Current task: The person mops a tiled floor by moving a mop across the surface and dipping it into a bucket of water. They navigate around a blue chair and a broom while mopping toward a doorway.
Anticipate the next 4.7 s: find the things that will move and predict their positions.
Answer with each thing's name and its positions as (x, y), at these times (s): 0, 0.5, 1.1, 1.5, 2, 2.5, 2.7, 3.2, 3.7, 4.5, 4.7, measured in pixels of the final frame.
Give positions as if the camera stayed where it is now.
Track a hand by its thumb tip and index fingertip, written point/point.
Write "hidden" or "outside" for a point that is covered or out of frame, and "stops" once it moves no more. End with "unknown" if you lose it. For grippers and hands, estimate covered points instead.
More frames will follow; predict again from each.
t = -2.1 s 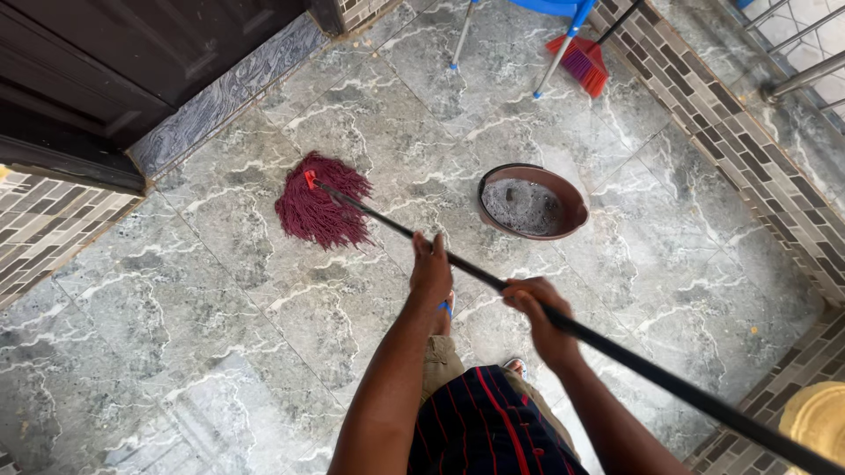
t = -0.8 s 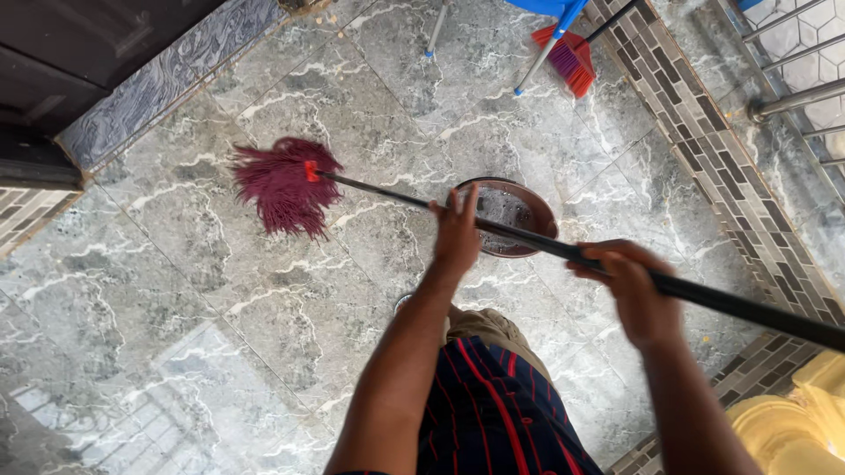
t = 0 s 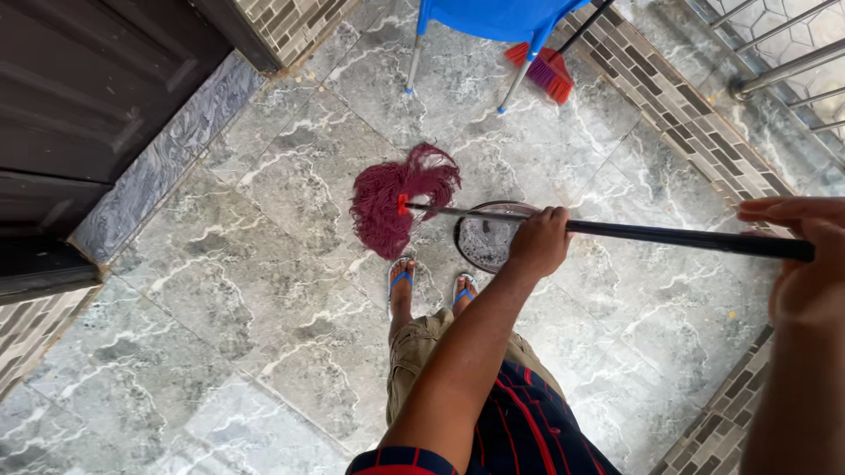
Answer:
maroon string mop with black handle: (504, 218) (354, 224) (400, 223) (459, 200) (431, 193) (578, 204) (584, 206) (484, 177) (342, 144) (340, 215) (407, 208)
left hand: (573, 234)/(564, 221) (403, 234)/(401, 223) (439, 247)/(439, 226) (489, 228)/(492, 214) (457, 225)/(444, 195) (621, 237)/(614, 203) (645, 248)/(632, 224) (550, 217)/(541, 197) (420, 162)/(406, 147) (397, 230)/(399, 219) (465, 230)/(466, 215)
right hand: (821, 225)/(782, 230) (523, 242)/(498, 237) (584, 274)/(563, 269) (644, 302)/(621, 302) (575, 274)/(558, 275) (837, 290)/(813, 292) outside (723, 264)/(714, 259) (535, 155)/(523, 147) (508, 234)/(491, 230) (604, 263)/(587, 258)

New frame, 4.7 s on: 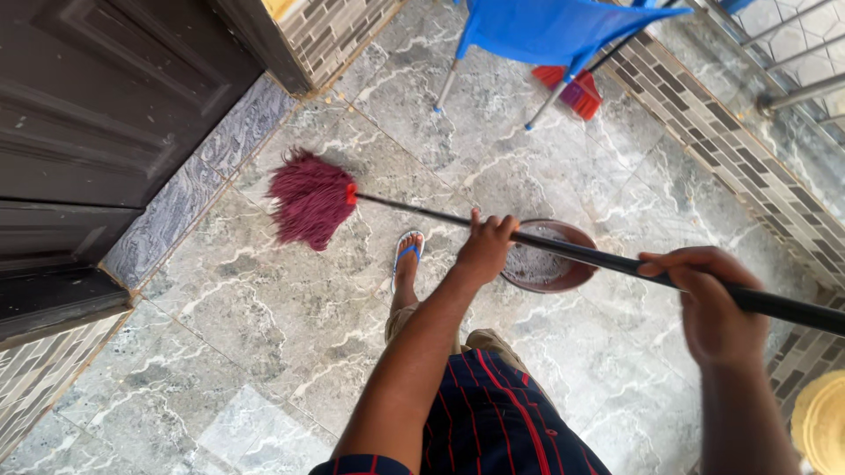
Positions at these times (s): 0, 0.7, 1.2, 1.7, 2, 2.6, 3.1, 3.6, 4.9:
maroon string mop with black handle: (459, 220) (409, 266) (354, 255) (385, 280) (339, 272) (432, 298) (458, 314) (385, 284) (397, 271)
left hand: (513, 243)/(514, 228) (460, 285)/(459, 271) (419, 276)/(423, 253) (457, 303)/(459, 286) (402, 292)/(403, 278) (480, 320)/(485, 303) (505, 337)/(505, 325) (411, 312)/(415, 301) (414, 296)/(415, 280)
right hand: (684, 273)/(665, 268) (588, 316)/(577, 303) (513, 303)/(497, 295) (582, 344)/(568, 332) (489, 321)/(476, 306) (610, 368)/(595, 363) (645, 403)/(627, 381) (498, 365)/(481, 351) (512, 355)/(498, 345)

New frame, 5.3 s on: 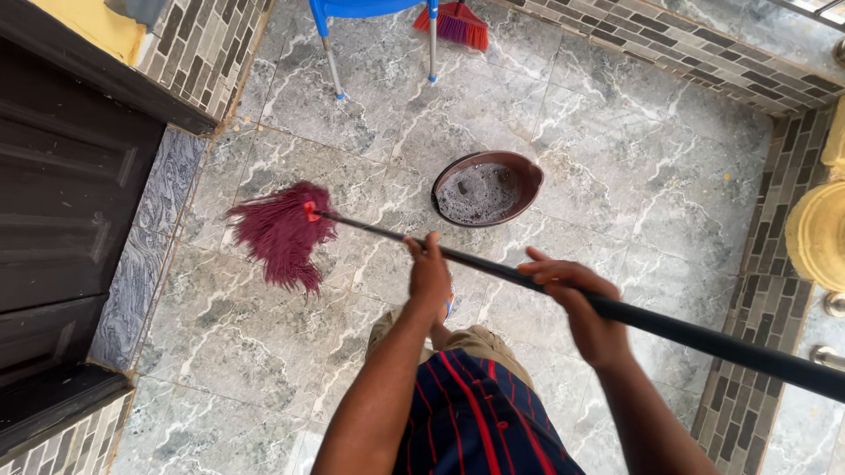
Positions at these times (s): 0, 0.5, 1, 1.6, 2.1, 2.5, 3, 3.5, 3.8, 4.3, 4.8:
maroon string mop with black handle: (396, 236) (514, 192) (494, 188) (417, 174) (539, 133) (519, 140) (418, 189) (566, 153) (556, 168) (412, 200) (420, 190)
left hand: (438, 257)/(433, 231) (553, 229)/(551, 201) (548, 215)/(538, 199) (461, 204)/(460, 186) (570, 171)/(581, 152) (562, 170)/(556, 152) (454, 212)/(453, 197) (605, 169)/(602, 153) (609, 184)/(602, 169) (451, 216)/(449, 206) (466, 208)/(471, 195)
right hand: (553, 289)/(538, 283) (733, 284)/(721, 275) (735, 250)/(725, 248) (606, 227)/(597, 217) (787, 201)/(778, 197) (772, 148)/(764, 142) (598, 194)/(589, 188) outside outside (602, 199)/(591, 193) (637, 221)/(627, 217)

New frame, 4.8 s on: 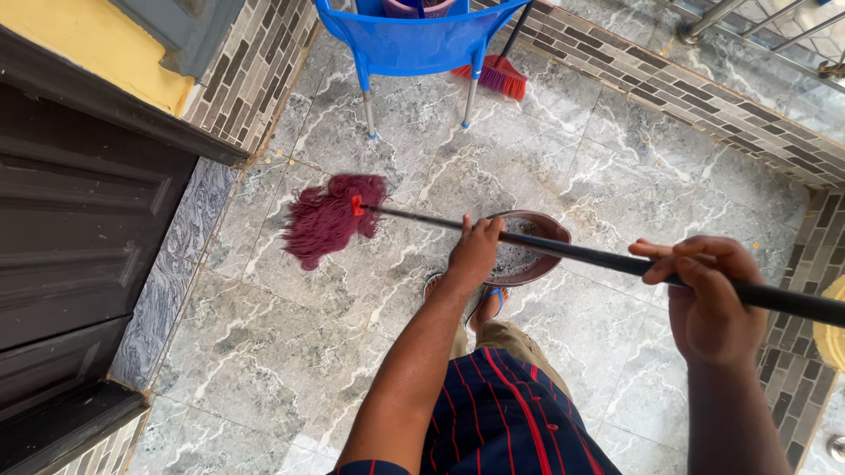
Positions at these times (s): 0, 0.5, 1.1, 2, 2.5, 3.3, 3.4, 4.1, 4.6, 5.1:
maroon string mop with black handle: (452, 226) (363, 208) (449, 243) (510, 275) (448, 325) (462, 323) (443, 336) (494, 314) (521, 312) (461, 348)
left hand: (496, 238)/(500, 225) (427, 224)/(419, 207) (505, 258)/(497, 237) (577, 275)/(564, 260) (503, 323)/(501, 304) (514, 307)/(514, 293) (491, 320)/(490, 305) (542, 302)/(539, 288) (574, 298)/(571, 283) (515, 340)/(503, 322)
right hand: (687, 266)/(677, 263) (544, 247)/(526, 238) (620, 277)/(599, 278) (731, 274)/(707, 278) (618, 322)/(600, 327) (649, 266)/(640, 284) (604, 285)/(597, 301) (700, 290)/(682, 305) (739, 262)/(723, 271) (625, 342)/(609, 350)

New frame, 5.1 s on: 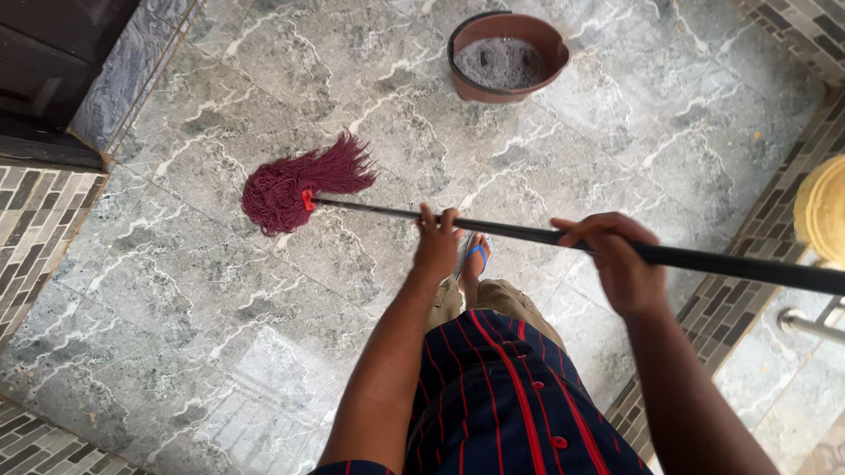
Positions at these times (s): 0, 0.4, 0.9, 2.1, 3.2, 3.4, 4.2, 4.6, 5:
maroon string mop with black handle: (409, 215) (528, 209) (560, 232) (638, 273) (487, 318) (531, 296) (572, 241) (567, 223) (704, 216)
left hand: (463, 232)/(457, 210) (592, 238)/(589, 208) (628, 253)/(622, 232) (683, 277)/(673, 263) (527, 308)/(522, 288) (573, 288)/(571, 273) (585, 253)/(589, 239) (579, 249)/(581, 223) (723, 244)/(739, 224)
right hand: (598, 235)/(578, 238) (833, 254)/(809, 281) outside outside (729, 324)/(718, 334) (822, 339)/(815, 348) (790, 333)/(785, 334) (778, 307)/(754, 301) outside

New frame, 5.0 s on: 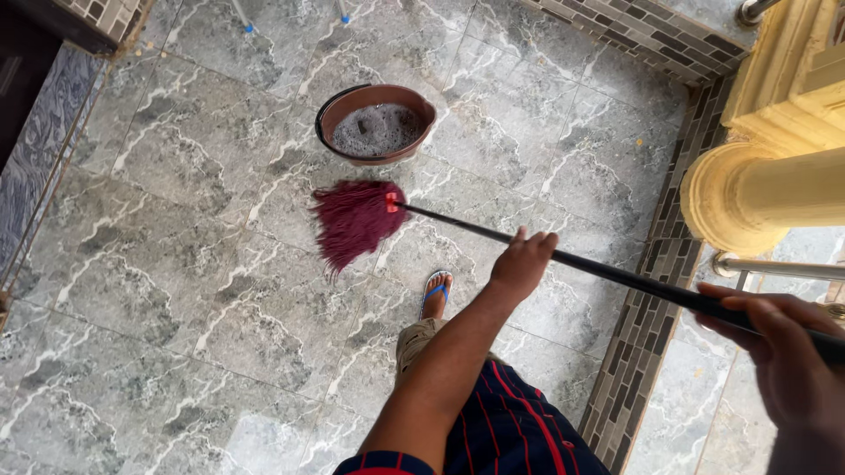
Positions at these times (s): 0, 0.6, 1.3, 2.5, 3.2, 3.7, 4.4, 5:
maroon string mop with black handle: (496, 236) (437, 227) (586, 182) (649, 176) (679, 210) (670, 211) (654, 146) (577, 161)
left hand: (542, 255)/(551, 235) (480, 239)/(481, 225) (618, 197)/(618, 187) (681, 175)/(682, 165) (726, 193)/(716, 184) (695, 192)/(690, 183) (703, 152)/(691, 135) (628, 177)/(627, 150)
right hand: (766, 305)/(730, 306) (635, 217)/(613, 226) outside outside outside outside outside outside/(821, 176)

